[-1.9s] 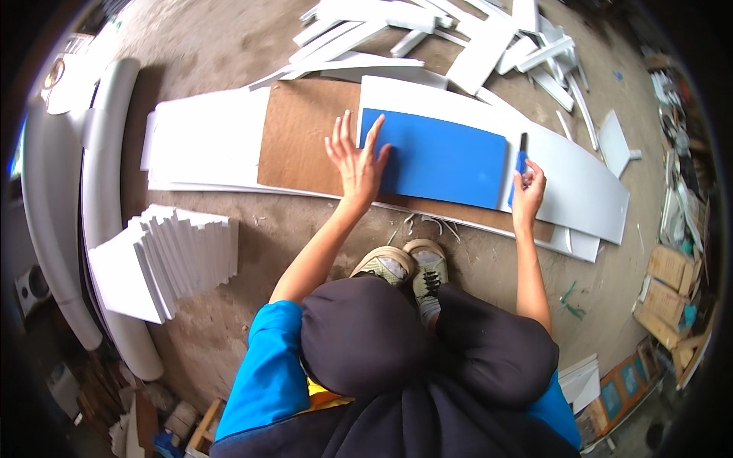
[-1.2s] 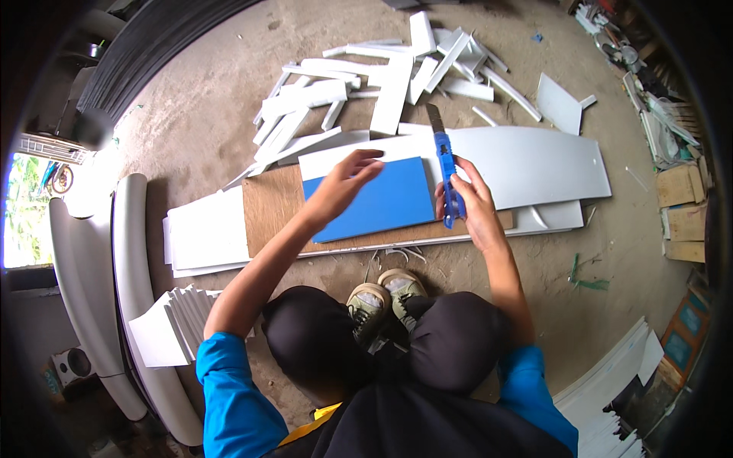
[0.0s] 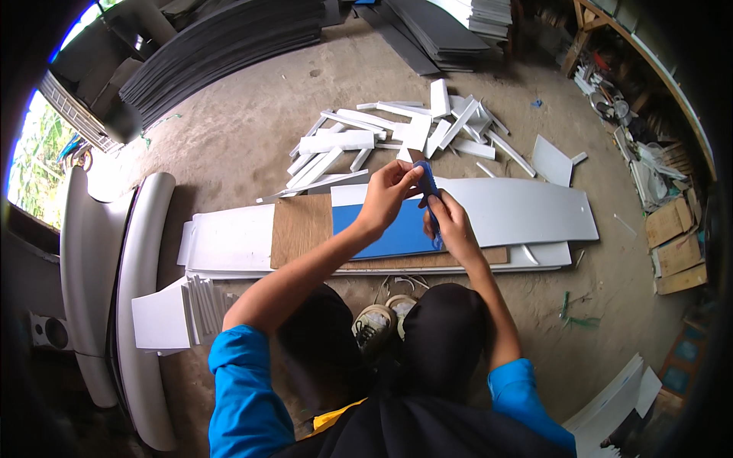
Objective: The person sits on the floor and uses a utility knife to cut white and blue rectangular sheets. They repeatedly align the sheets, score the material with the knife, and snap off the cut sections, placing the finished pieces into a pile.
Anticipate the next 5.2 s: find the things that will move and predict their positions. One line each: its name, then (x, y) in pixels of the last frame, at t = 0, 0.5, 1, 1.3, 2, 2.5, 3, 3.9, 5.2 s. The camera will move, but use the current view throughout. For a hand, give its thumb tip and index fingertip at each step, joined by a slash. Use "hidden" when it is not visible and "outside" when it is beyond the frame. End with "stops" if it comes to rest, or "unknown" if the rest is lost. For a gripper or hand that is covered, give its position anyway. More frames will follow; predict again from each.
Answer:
blue utility knife: (427, 192) (453, 239) (446, 226) (443, 229) (435, 218) (434, 229) (440, 269) (434, 213) (433, 212)
left hand: (420, 170)/(420, 174) (421, 227)/(418, 209) (427, 227)/(422, 209) stops
right hand: (432, 196)/(424, 209) (449, 233)/(455, 233) (447, 223)/(444, 226) (442, 230)/(443, 228) (434, 222)/(440, 221) (433, 229)/(438, 233) (442, 280)/(446, 277) (432, 212)/(437, 216) (431, 214)/(436, 218)

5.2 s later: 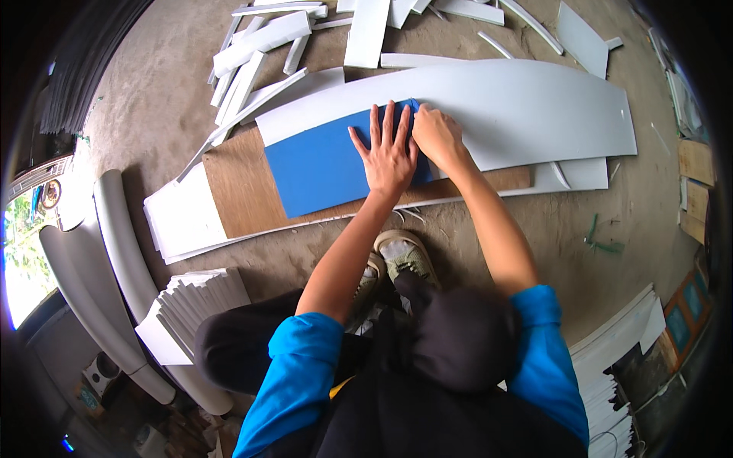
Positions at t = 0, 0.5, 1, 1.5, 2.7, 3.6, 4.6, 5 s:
blue utility knife: (419, 113) (440, 194) (421, 114) (432, 154) (419, 114) (452, 195) (434, 102) (429, 58)
blue rectangular template sheet: (347, 158) (347, 158) (347, 158) (347, 158) (347, 158) (347, 158) (343, 124) (341, 129)
right hand: (416, 118)/(426, 121) (445, 203)/(451, 204) (422, 120)/(432, 125) (430, 160)/(439, 162) (418, 119)/(427, 122) (452, 200)/(460, 201) (421, 109)/(433, 100) (428, 77)/(437, 67)

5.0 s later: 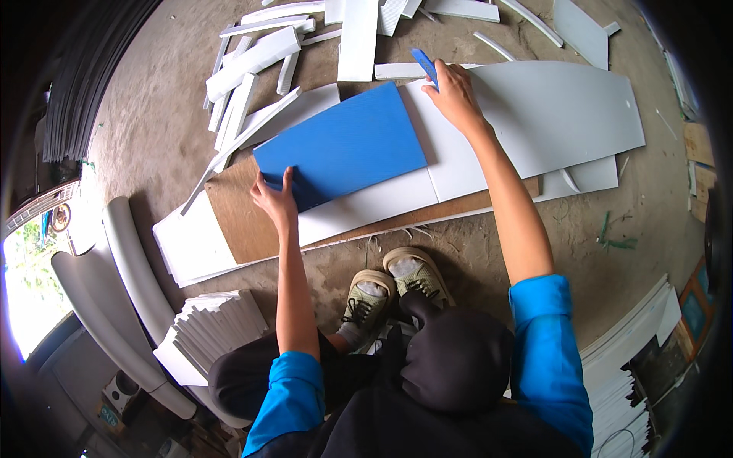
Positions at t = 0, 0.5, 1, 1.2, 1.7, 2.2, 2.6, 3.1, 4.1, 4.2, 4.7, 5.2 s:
blue utility knife: (426, 66) (446, 163) (446, 171) (450, 174) (451, 174) (473, 173) (423, 126) (417, 133) (417, 138) (432, 178) (423, 129) (410, 119)
blue rectangular template sheet: (342, 147) (350, 168) (349, 168) (349, 167) (349, 167) (348, 167) (345, 173) stops
long white foam sheet: (454, 133) (465, 154) stops
left hand: (291, 169)/(259, 172) (294, 193)/(267, 191) (293, 192)/(267, 191) (292, 193)/(266, 192) (292, 193)/(266, 191) (294, 194)/(264, 191) (388, 137)/(373, 110) (396, 126)/(383, 109) stops
right hand: (427, 88)/(435, 76) (427, 167)/(439, 158) (423, 177)/(437, 165) (425, 179)/(439, 166) (427, 179)/(440, 166) (459, 173)/(464, 172) (426, 139)/(436, 131) (422, 148)/(429, 145) (420, 152)/(427, 144) (437, 192)/(441, 180) (427, 143)/(436, 141) (414, 128)/(422, 123)

